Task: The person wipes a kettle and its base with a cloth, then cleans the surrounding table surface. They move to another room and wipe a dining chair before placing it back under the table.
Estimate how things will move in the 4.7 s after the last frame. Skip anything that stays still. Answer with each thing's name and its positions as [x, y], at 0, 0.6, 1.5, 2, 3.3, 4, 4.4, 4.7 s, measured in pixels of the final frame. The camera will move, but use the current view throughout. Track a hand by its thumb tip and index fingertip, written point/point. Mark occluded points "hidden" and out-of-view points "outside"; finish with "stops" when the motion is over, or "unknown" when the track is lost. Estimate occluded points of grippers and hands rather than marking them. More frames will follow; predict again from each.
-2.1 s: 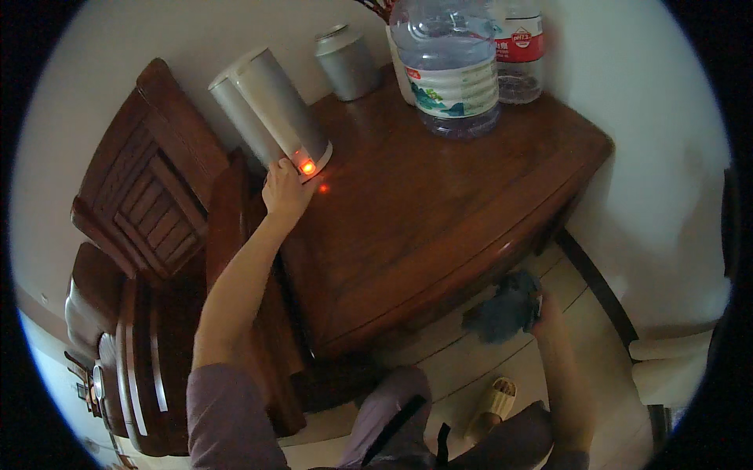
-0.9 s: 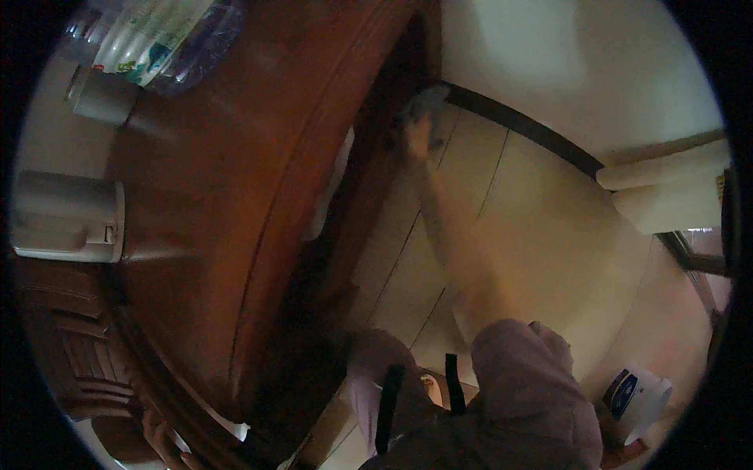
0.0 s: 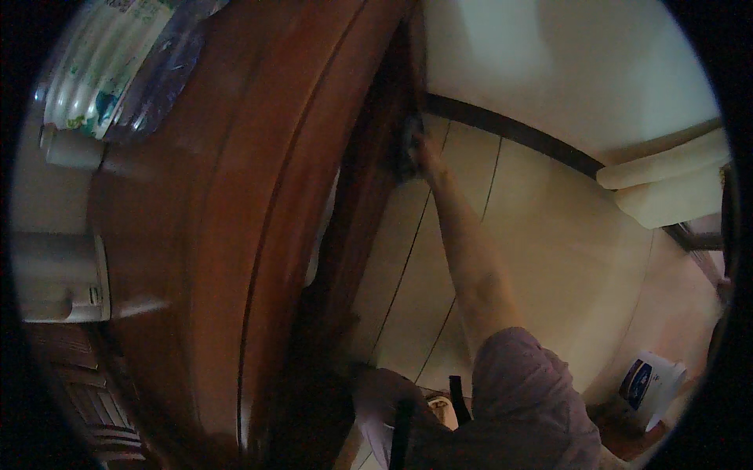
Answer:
blue-grey cleaning cloth: [407, 146] [437, 113] [428, 17] [390, 110] [477, 353] hidden hidden hidden
left hand: [168, 455]/[163, 439] [165, 432]/[162, 415] [166, 429]/[165, 410] [184, 466]/[180, 442] outside/[223, 453] unknown
right hand: [411, 136]/[407, 132] [450, 104]/[444, 100] [415, 34]/[416, 20] [361, 141]/[364, 119] [487, 342]/[473, 328] unknown

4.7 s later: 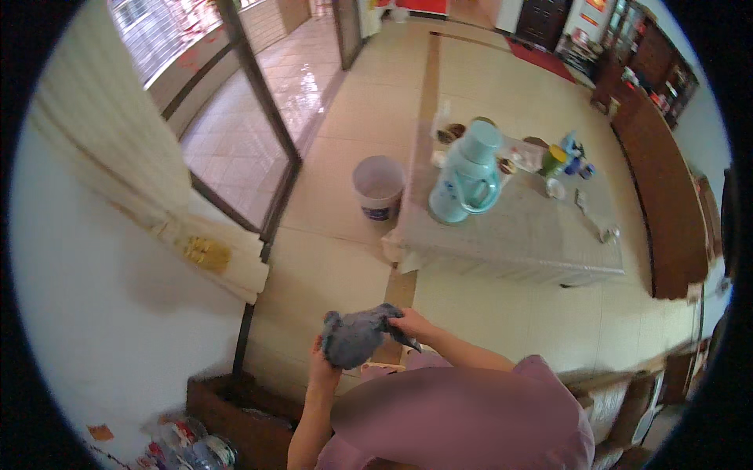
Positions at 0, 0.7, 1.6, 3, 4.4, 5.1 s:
blue-grey cleaning cloth: [356, 336] [452, 267] [469, 144] [482, 148] [497, 162] [432, 224]
left hand: [334, 338]/[334, 330] [398, 247]/[391, 230] [476, 181]/[463, 152] [479, 188]/[457, 149] [472, 189]/[456, 143] [403, 185]/[397, 185]
right hand: [383, 316]/[383, 316] [470, 254]/[462, 252] [471, 151]/[482, 132] [485, 148]/[500, 146] [503, 167]/[501, 164] [442, 216]/[428, 215]

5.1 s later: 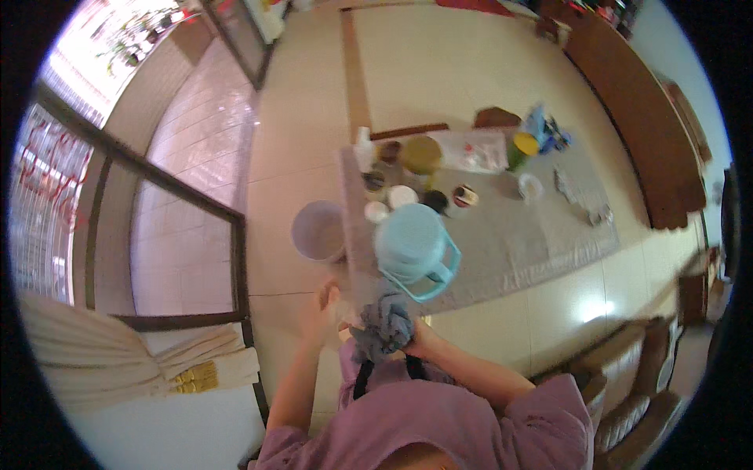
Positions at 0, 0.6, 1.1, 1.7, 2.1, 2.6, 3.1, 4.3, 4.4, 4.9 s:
blue-grey cleaning cloth: [384, 325] [269, 315] [251, 249] [234, 149] [248, 117] [248, 64] [239, 58] [221, 58] [217, 64] [208, 87]
metal-framed sliding glass door: [147, 229] [147, 229] [147, 229] [147, 229] [125, 237] [137, 280] [142, 218] [125, 122] [129, 116] [134, 101]
metal-framed sliding glass door: [241, 38] [241, 38] [241, 38] [241, 38] [241, 38] [241, 38] [241, 38] [222, 13] [211, 27] [198, 54]
left hand: [338, 289]/[334, 278] [254, 317]/[259, 320] [241, 260]/[234, 249] [159, 188]/[150, 188] [150, 196]/[142, 209] [143, 219]/[153, 231] [153, 170]/[161, 179] [174, 111]/[172, 122] [175, 108]/[172, 117] [178, 105]/[170, 112]
right hand: [392, 315]/[378, 311] [274, 300]/[258, 302] [253, 237]/[244, 243] [234, 146]/[242, 139] [248, 105]/[254, 109] [248, 60]/[243, 61] [236, 42]/[241, 42] [215, 55]/[212, 55] [212, 62]/[208, 63] [199, 86]/[194, 88]

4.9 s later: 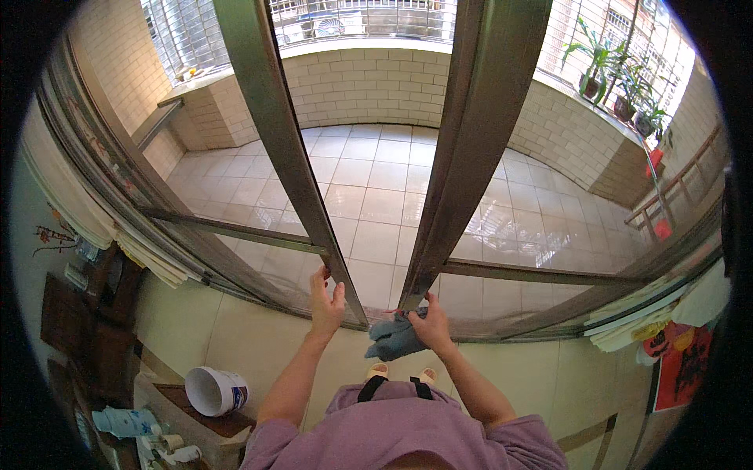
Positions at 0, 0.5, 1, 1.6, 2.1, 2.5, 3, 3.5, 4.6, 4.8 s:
blue-grey cleaning cloth: [397, 336] [408, 327] [416, 333] [461, 407] [512, 451] [559, 460] outside hidden hidden hidden
metal-framed sliding glass door: [224, 226] [273, 236] [271, 242] [341, 253] [341, 253] hidden hidden hidden hidden hidden
metal-framed sliding glass door: [541, 273] [539, 272] [541, 268] [553, 249] [553, 249] [553, 249] hidden hidden hidden hidden
left hand: [340, 285]/[328, 267] [388, 293]/[383, 273] [399, 295]/[396, 272] [354, 366]/[351, 362] [513, 428]/[507, 421] [570, 447]/[562, 447] unknown
right hand: [412, 312]/[425, 294] [412, 310]/[425, 293] [423, 309]/[431, 289] [473, 397]/[475, 398] [536, 456]/[528, 455] [571, 468]/[568, 464] outside unknown

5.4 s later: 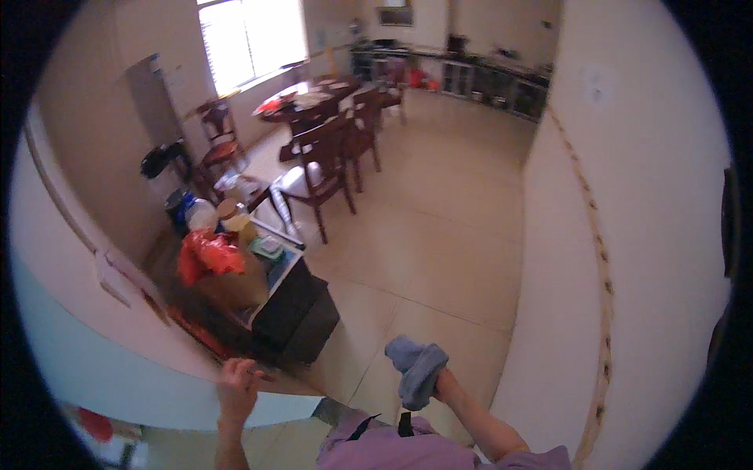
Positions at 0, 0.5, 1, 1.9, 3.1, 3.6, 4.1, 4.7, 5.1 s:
blue-grey cleaning cloth: [415, 369] [391, 303] [385, 241] [374, 180] [415, 114] [443, 106] [433, 67] [404, 69] [391, 65]
left hand: [260, 375]/[252, 365] [185, 317]/[165, 301] [133, 350]/[95, 320] [365, 181]/[367, 189] [407, 109]/[414, 116] [420, 96]/[423, 101] [399, 92]/[403, 93] [402, 79]/[405, 81] [405, 93]/[407, 93]
right hand: [429, 357]/[412, 357] [397, 274]/[379, 285] [389, 227]/[378, 237] [378, 164]/[370, 169] [420, 107]/[418, 115] [449, 101]/[448, 107] [437, 62]/[436, 66] [407, 70]/[406, 69] [393, 66]/[391, 63]

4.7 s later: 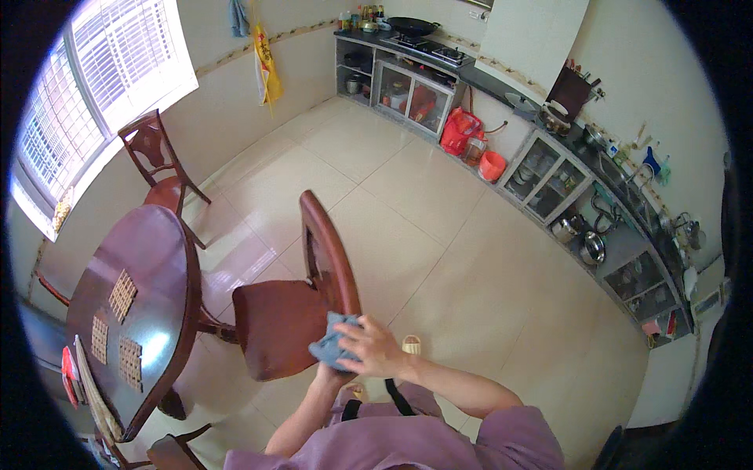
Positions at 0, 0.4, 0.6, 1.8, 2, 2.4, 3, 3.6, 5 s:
blue-grey cleaning cloth: [335, 342] [310, 217] [300, 197] [199, 125] [191, 123] [188, 130] [208, 171] [129, 300] [126, 352]
red-brown wooden dining chair: [308, 308] [315, 316] [314, 315] [240, 210] [226, 203] [220, 203] [217, 214] stops
red-brown wooden dining chair: [177, 452] [177, 452] [177, 452] [177, 452] [177, 452] [177, 452] [177, 452] [177, 452] outside
left hand: [334, 335]/[350, 329] [337, 370]/[348, 362] [337, 366]/[347, 356] [278, 248]/[281, 242] [257, 241]/[260, 237] [255, 235]/[258, 233] [280, 296]/[288, 291] [312, 426]/[313, 419] unknown
right hand: [344, 359]/[345, 343] [318, 247]/[316, 229] [311, 225]/[306, 199] [204, 134]/[204, 144] [194, 128]/[193, 138] [195, 126]/[192, 136] [239, 167]/[235, 163] [158, 273]/[153, 264] outside

